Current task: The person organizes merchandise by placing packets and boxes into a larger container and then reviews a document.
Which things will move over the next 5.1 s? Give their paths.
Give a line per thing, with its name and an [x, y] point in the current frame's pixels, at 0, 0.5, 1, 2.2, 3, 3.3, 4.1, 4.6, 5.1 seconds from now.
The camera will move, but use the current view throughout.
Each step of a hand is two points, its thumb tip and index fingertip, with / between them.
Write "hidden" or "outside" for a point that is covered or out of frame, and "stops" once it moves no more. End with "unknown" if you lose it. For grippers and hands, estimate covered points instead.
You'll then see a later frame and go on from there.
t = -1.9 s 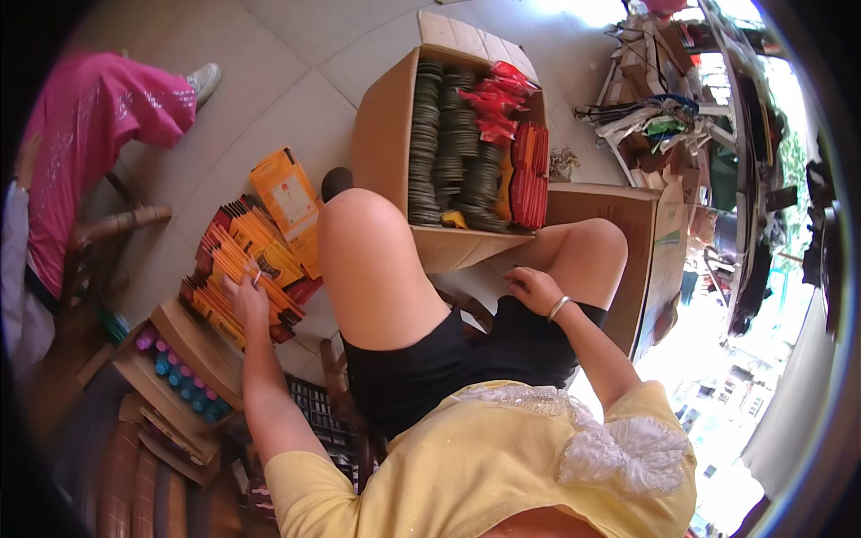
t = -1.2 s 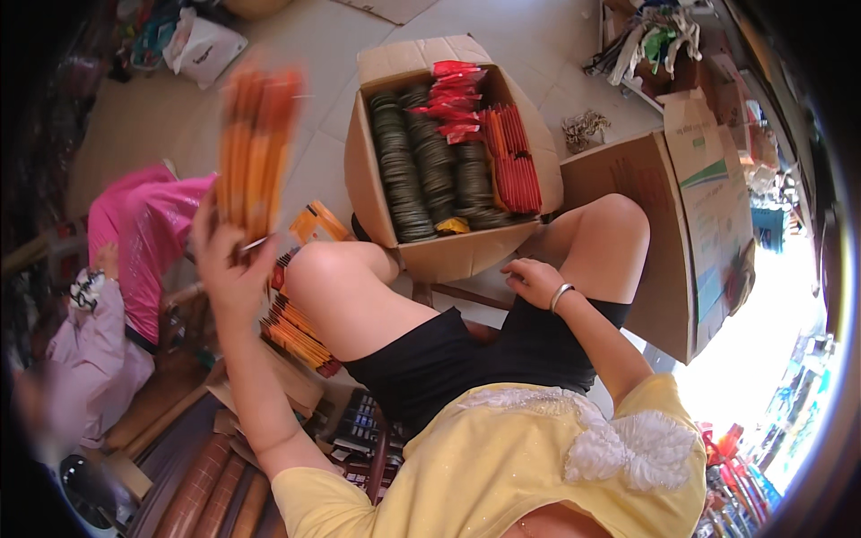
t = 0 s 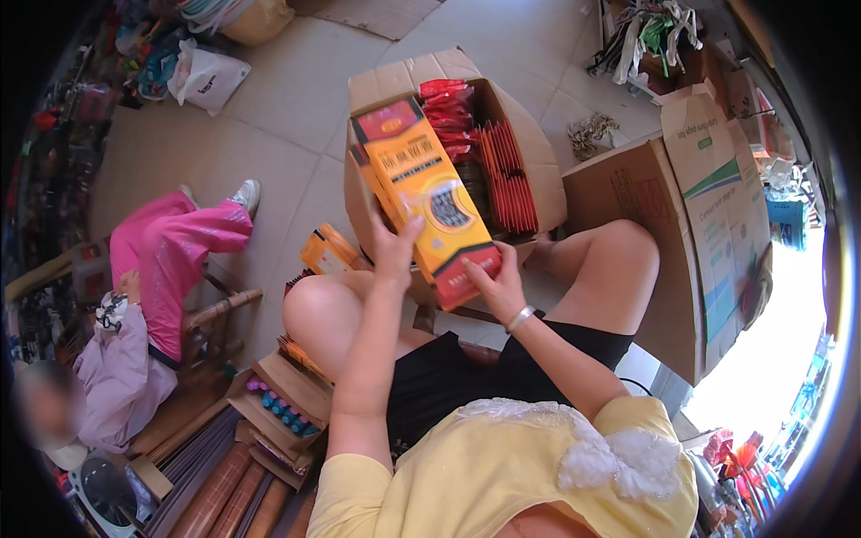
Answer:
bundle of orange insole packets: [425, 202] [400, 180] [395, 171] stops
bundle of orange insole packets: [256, 327] [256, 327] [256, 327] [302, 310] hidden hidden [182, 271] [577, 166] [580, 177]
left hand: [418, 217]/[384, 195] [395, 215]/[361, 197] [300, 328]/[293, 329] [341, 318]/[337, 315] [349, 311]/[349, 314] [348, 312]/[348, 316] [202, 277]/[197, 267] [503, 257]/[492, 192] [495, 150]/[491, 106]
right hand: [465, 265]/[487, 246] [445, 251]/[451, 231] [485, 266]/[477, 248] [482, 269]/[480, 248] [480, 279]/[474, 252] [478, 276]/[478, 254] [473, 277]/[467, 252] [566, 225]/[562, 167] [613, 218]/[626, 191]

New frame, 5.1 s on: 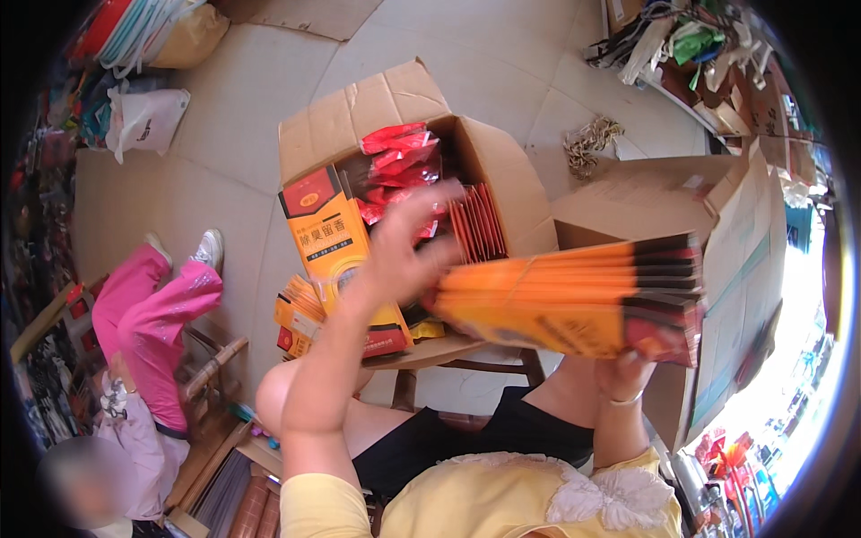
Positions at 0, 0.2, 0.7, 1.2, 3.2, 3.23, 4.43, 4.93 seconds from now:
bundle of orange insole packets: [572, 299] [593, 268] [600, 275] [603, 269] [722, 301] [729, 300] [730, 307] [730, 307]
bundle of red plastic packets: [400, 168] [411, 178] [431, 165] [448, 156] [409, 182] [411, 181] [406, 172] [406, 172]
left hand: [460, 260]/[453, 190] [401, 219]/[402, 145] [458, 171]/[469, 140] [458, 193]/[422, 164] [417, 192]/[419, 157] [418, 192]/[418, 156] [365, 232]/[336, 198] [366, 232]/[336, 198]
right hand: [605, 349]/[629, 309] [653, 312]/[662, 266] [668, 317]/[669, 272] [673, 317]/[670, 270] [798, 334]/[792, 296] [796, 327]/[791, 294] [441, 150]/[429, 160] [432, 162]/[416, 174]

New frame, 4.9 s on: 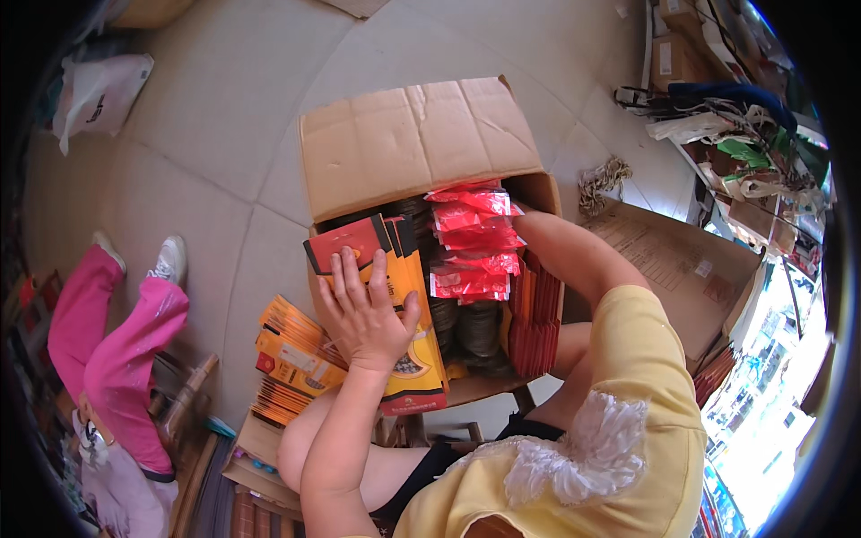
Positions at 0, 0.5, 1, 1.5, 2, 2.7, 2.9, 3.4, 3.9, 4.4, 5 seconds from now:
bundle of orange insole packets: [713, 374] [713, 374] [713, 374] [713, 374] [681, 320] [675, 360] [663, 315] [589, 280] [566, 215] [600, 240] [669, 341]
right hand: [458, 192]/[437, 202] [460, 187]/[437, 201] [449, 195]/[430, 197] [681, 258]/[660, 212] [720, 361]/[734, 351] [707, 420]/[710, 392] [697, 414]/[716, 386] [613, 386]/[693, 346] [628, 312]/[696, 227] [644, 289]/[695, 209] [774, 431]/[819, 341]

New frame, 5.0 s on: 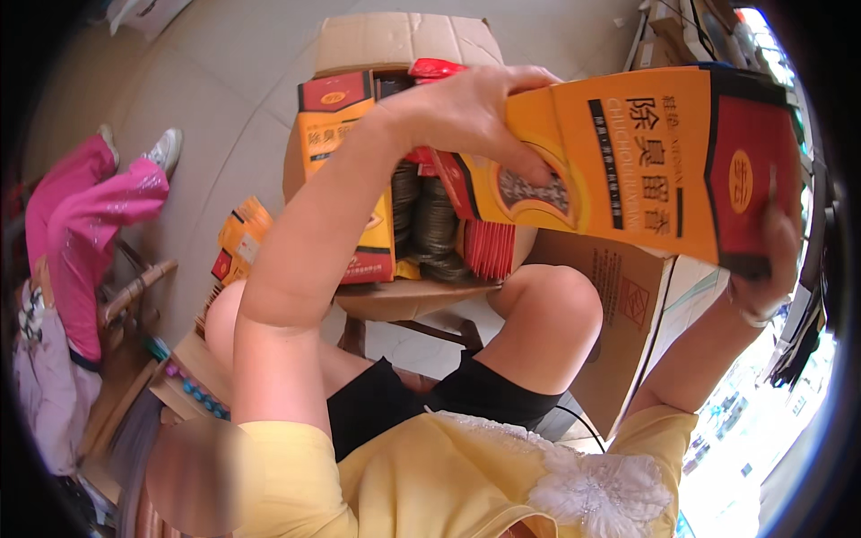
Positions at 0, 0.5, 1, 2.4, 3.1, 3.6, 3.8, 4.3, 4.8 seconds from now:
bundle of orange insole packets: [619, 168] [569, 244] [539, 183] [511, 105] [499, 102] [498, 98] [501, 104] [525, 107] [504, 102]
bundle of red plastic packets: [433, 81] [433, 81] [442, 97] [433, 110] [431, 108] [443, 114] stops
left hand: [528, 171]/[566, 89] [558, 285]/[553, 244] [448, 154]/[460, 128] [491, 161]/[478, 109] [497, 152]/[478, 102] [501, 175]/[481, 130] [506, 187]/[483, 148] [506, 204]/[492, 158] [504, 203]/[494, 161]
right hand: [773, 215]/[770, 121] [602, 283]/[622, 203] [550, 209]/[560, 138] [513, 80]/[520, 52] [501, 85]/[511, 57] [495, 81]/[510, 58] [504, 92]/[521, 67] [539, 85]/[555, 63] [516, 82]/[533, 64]

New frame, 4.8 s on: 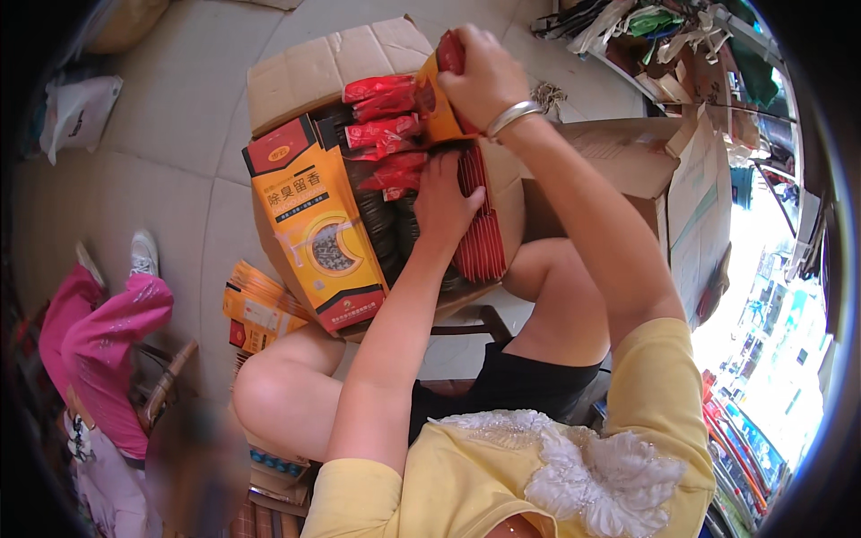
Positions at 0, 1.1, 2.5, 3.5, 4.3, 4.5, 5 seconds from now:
bundle of red plastic packets: [385, 134] [385, 134] [399, 126] stops
left hand: [480, 192]/[455, 153] [447, 184]/[437, 140] [416, 113]/[405, 66] [419, 149]/[419, 126] [412, 139]/[407, 125] stops
right hand: [446, 70]/[457, 43] [440, 79]/[444, 57] [417, 71]/[425, 50] [442, 121]/[465, 83] [435, 119]/[469, 82] [446, 111]/[474, 80] [460, 96]/[486, 59]

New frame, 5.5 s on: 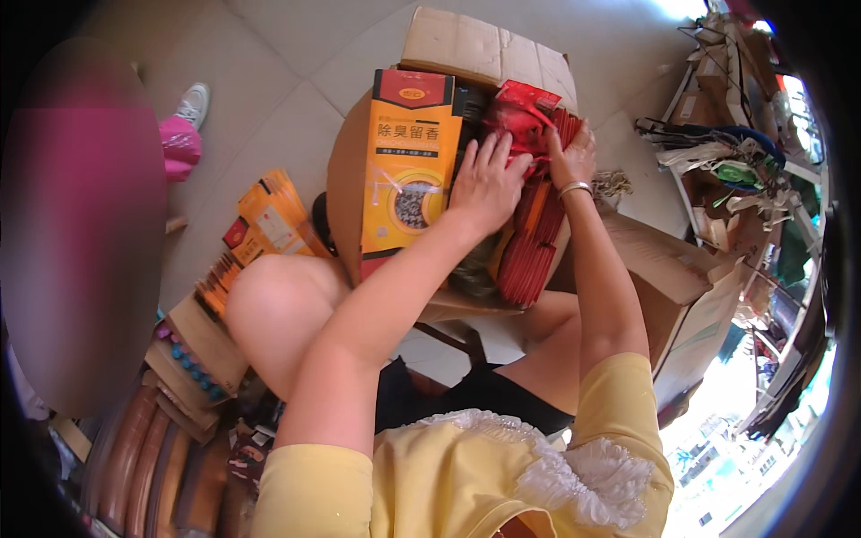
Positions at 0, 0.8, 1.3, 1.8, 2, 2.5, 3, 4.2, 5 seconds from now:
bundle of orange insole packets: [564, 132] [553, 157] [553, 157] [553, 157] [553, 157] [553, 157] [553, 157] hidden hidden
bundle of orange insole packets: [282, 218] [282, 218] [282, 218] [295, 230] [290, 225] [307, 219] [234, 274] [528, 286] [495, 237]
left hand: [517, 183]/[523, 155] [226, 314]/[219, 307] [309, 268]/[300, 264] [317, 237]/[299, 242] [324, 238]/[293, 237] [323, 237]/[291, 217] [230, 297]/[239, 281] [439, 273]/[450, 242] [464, 296]/[447, 257]
right hand: [548, 134]/[588, 122] [475, 284]/[482, 260] [511, 314]/[512, 295] [505, 320]/[504, 306] [496, 315]/[495, 304] [503, 335]/[505, 323] [466, 316]/[467, 301] [524, 343]/[551, 265] [492, 294]/[521, 256]

